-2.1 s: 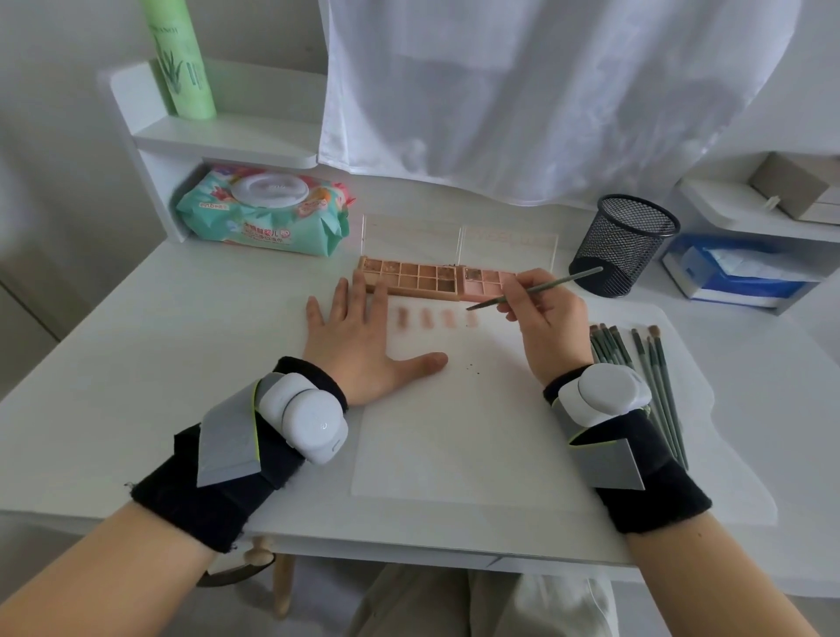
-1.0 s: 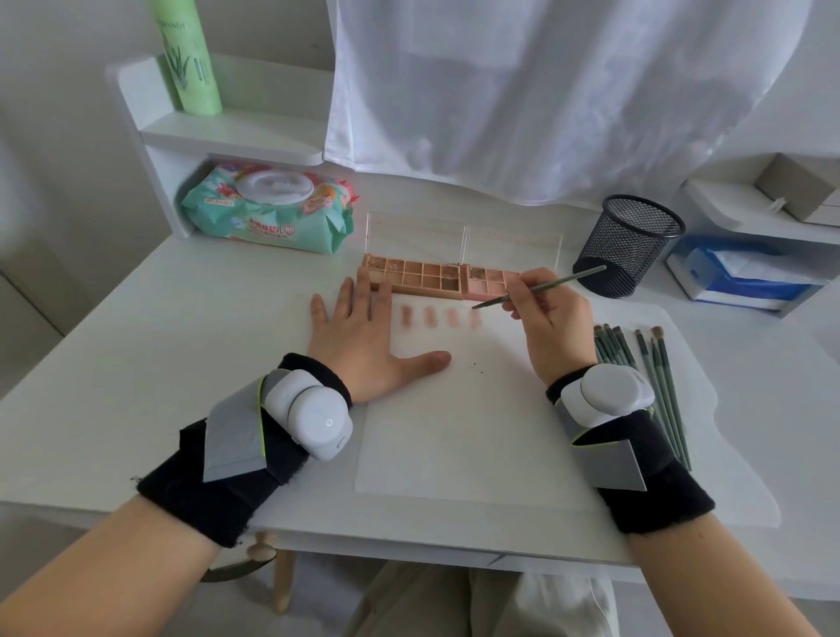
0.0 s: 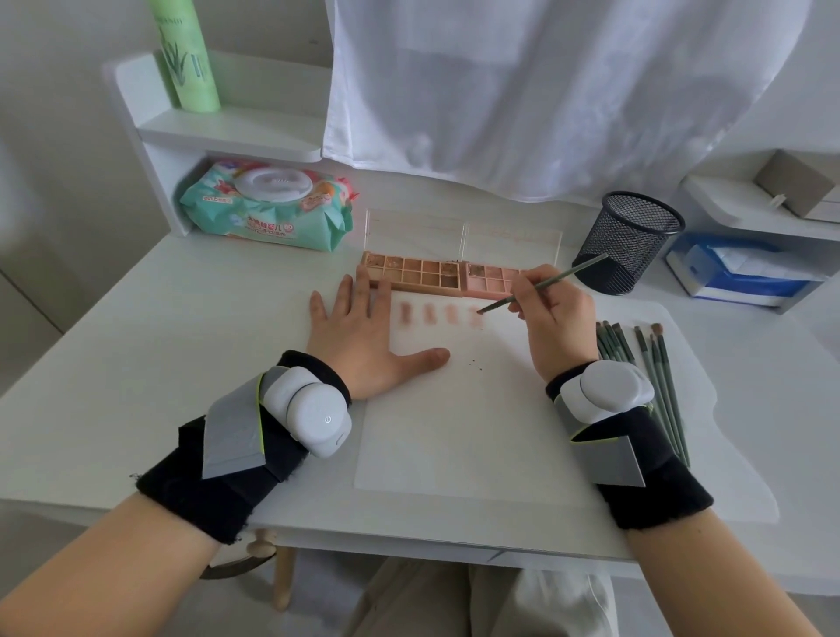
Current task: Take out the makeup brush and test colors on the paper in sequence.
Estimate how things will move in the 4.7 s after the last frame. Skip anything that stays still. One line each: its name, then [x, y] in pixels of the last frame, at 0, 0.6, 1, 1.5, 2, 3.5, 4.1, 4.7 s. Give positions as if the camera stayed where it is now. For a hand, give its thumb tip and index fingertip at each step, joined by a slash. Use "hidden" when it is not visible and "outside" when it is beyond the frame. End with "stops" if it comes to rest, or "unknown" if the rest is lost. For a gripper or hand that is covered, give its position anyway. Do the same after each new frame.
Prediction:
right hand: [517, 274]/[508, 289] [509, 274]/[500, 294] [523, 275]/[512, 294] [524, 274]/[513, 290] [522, 272]/[513, 287] [521, 273]/[512, 289] [506, 269]/[499, 271] [512, 268]/[503, 277]

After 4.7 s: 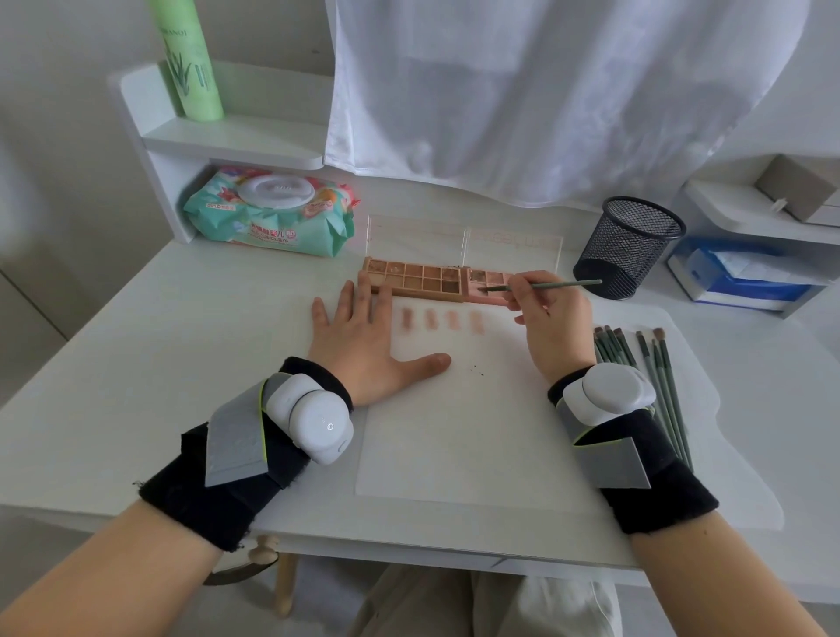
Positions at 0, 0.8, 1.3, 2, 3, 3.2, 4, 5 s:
green-handled makeup brush: [539, 286] [542, 284] [538, 286] [539, 287] [557, 306] [562, 306] stops
right hand: [513, 274]/[504, 283] [518, 271]/[509, 280] [511, 273]/[502, 278] [513, 273]/[502, 278] [527, 292]/[521, 304] [534, 292]/[526, 314] [536, 292]/[529, 317] [535, 290]/[526, 301]

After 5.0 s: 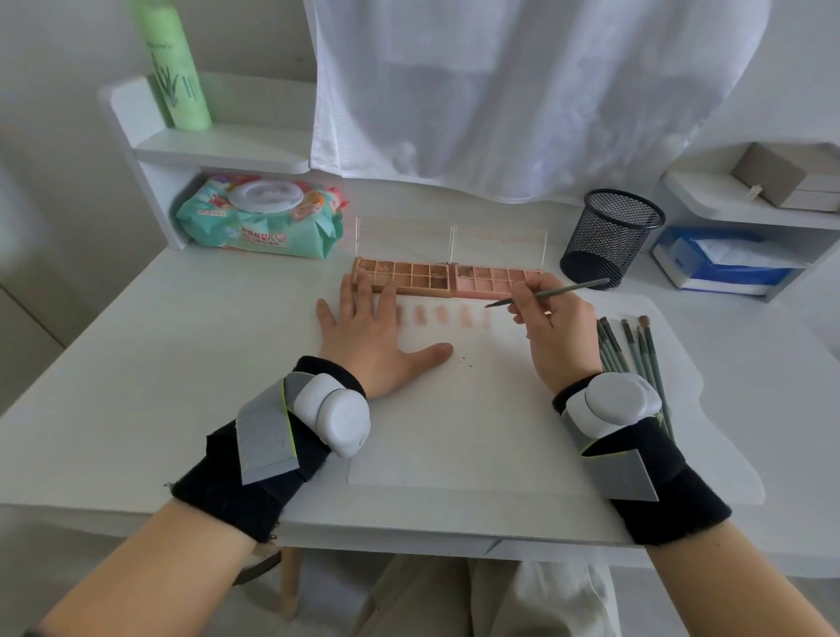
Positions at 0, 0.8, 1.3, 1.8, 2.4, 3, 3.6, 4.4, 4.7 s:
green-handled makeup brush: [547, 293] [550, 295] [549, 294] [547, 295] [546, 297] [544, 297] [546, 298] [558, 297] [576, 298]
left hand: [448, 344]/[389, 276] [447, 345]/[389, 276] [447, 346]/[390, 277] [446, 344]/[388, 276] [446, 346]/[389, 279] [447, 345]/[388, 276] [446, 345]/[387, 277] [445, 345]/[362, 273] [457, 349]/[415, 292]
right hand: [518, 282]/[510, 293] [520, 282]/[515, 304] [518, 280]/[510, 293] [518, 285]/[511, 305] [516, 283]/[510, 301] [515, 286]/[505, 301] [514, 286]/[507, 302] [531, 284]/[522, 302] [541, 282]/[532, 295]

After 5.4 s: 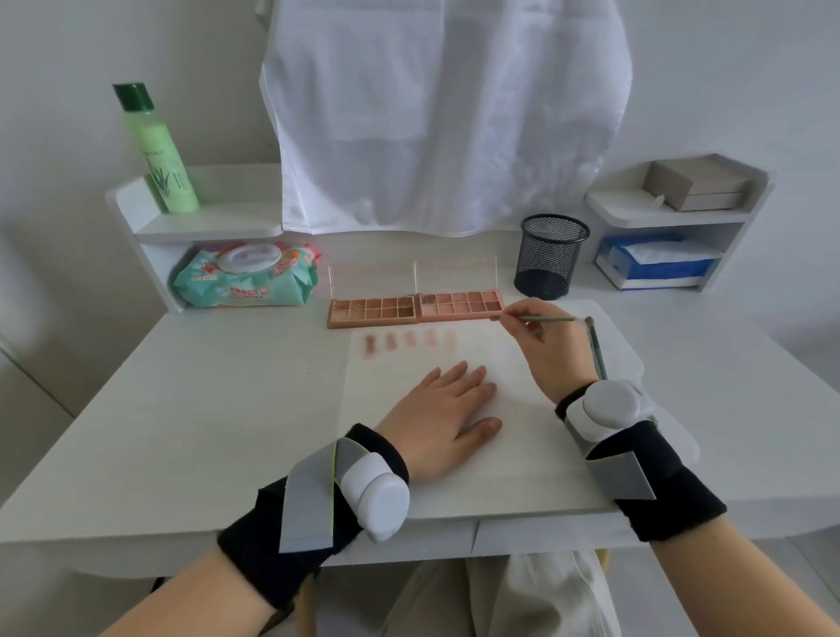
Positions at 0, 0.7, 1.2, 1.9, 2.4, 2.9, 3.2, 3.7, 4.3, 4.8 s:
green-handled makeup brush: [538, 318] [555, 367] [534, 341] stops
green-handled makeup brush: hidden [564, 375] [563, 373] [547, 312] [532, 265] [520, 268] [520, 269] stops
left hand: [497, 414]/[497, 375] [535, 385]/[529, 350] [544, 383]/[527, 341] [524, 364]/[508, 330] [521, 355]/[498, 319] [532, 366]/[527, 329] [540, 372]/[533, 330] stops
right hand: [506, 314]/[501, 315] [547, 357]/[524, 344] [552, 354]/[554, 359] [535, 296]/[521, 285] [530, 254]/[519, 268] [504, 265]/[510, 272] [502, 266]/[500, 275] [506, 265]/[504, 275] [512, 264]/[510, 273] [515, 264]/[512, 275]

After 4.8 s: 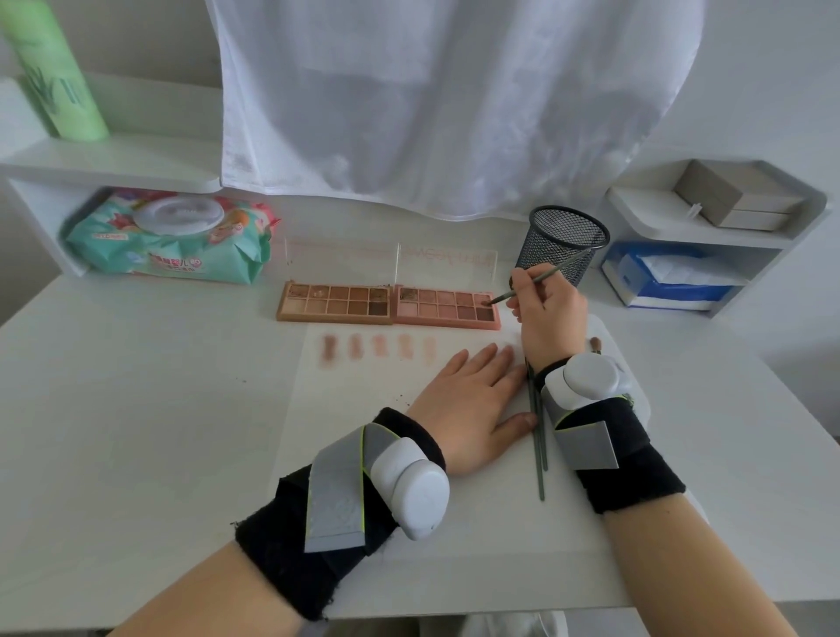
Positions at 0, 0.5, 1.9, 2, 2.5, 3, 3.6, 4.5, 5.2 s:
green-handled makeup brush: [525, 285] [529, 281] [539, 306] [528, 294] [496, 297] stops
left hand: [535, 410]/[529, 351] [533, 410]/[528, 353] [458, 375]/[435, 313] [436, 370]/[408, 300] [426, 389]/[413, 314] [423, 381]/[407, 318] stops
right hand: [517, 269]/[512, 281] [517, 269]/[511, 280] [520, 289]/[517, 306] [504, 285]/[500, 305] [472, 295]/[471, 312] [471, 299]/[473, 320] [472, 297]/[470, 315] stops

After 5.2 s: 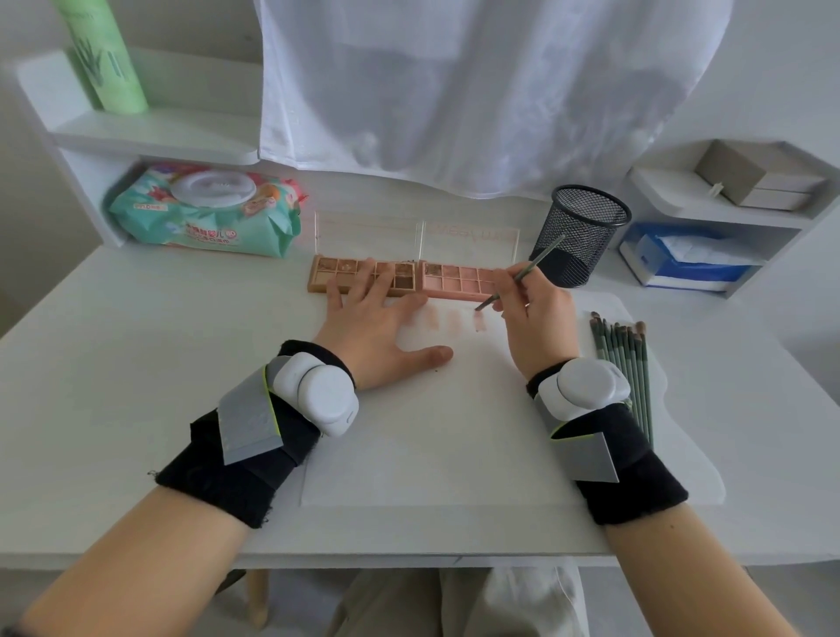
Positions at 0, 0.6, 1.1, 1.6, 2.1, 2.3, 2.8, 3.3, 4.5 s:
green-handled makeup brush: [521, 273] [527, 274] [524, 281] [526, 274] [522, 277] [524, 279] [525, 278] [529, 280] [588, 278]
left hand: [448, 348]/[429, 292] [447, 349]/[429, 292] [447, 348]/[428, 291] [447, 349]/[427, 293] [447, 348]/[427, 294] [446, 349]/[427, 292] [447, 348]/[428, 292] [448, 349]/[428, 293] [516, 372]/[507, 341]
right hand: [500, 269]/[495, 286] [507, 266]/[501, 288] [506, 270]/[504, 298] [505, 266]/[499, 286] [502, 269]/[495, 288] [502, 271]/[501, 299] [506, 269]/[499, 291] [510, 270]/[508, 299] [565, 272]/[554, 275]

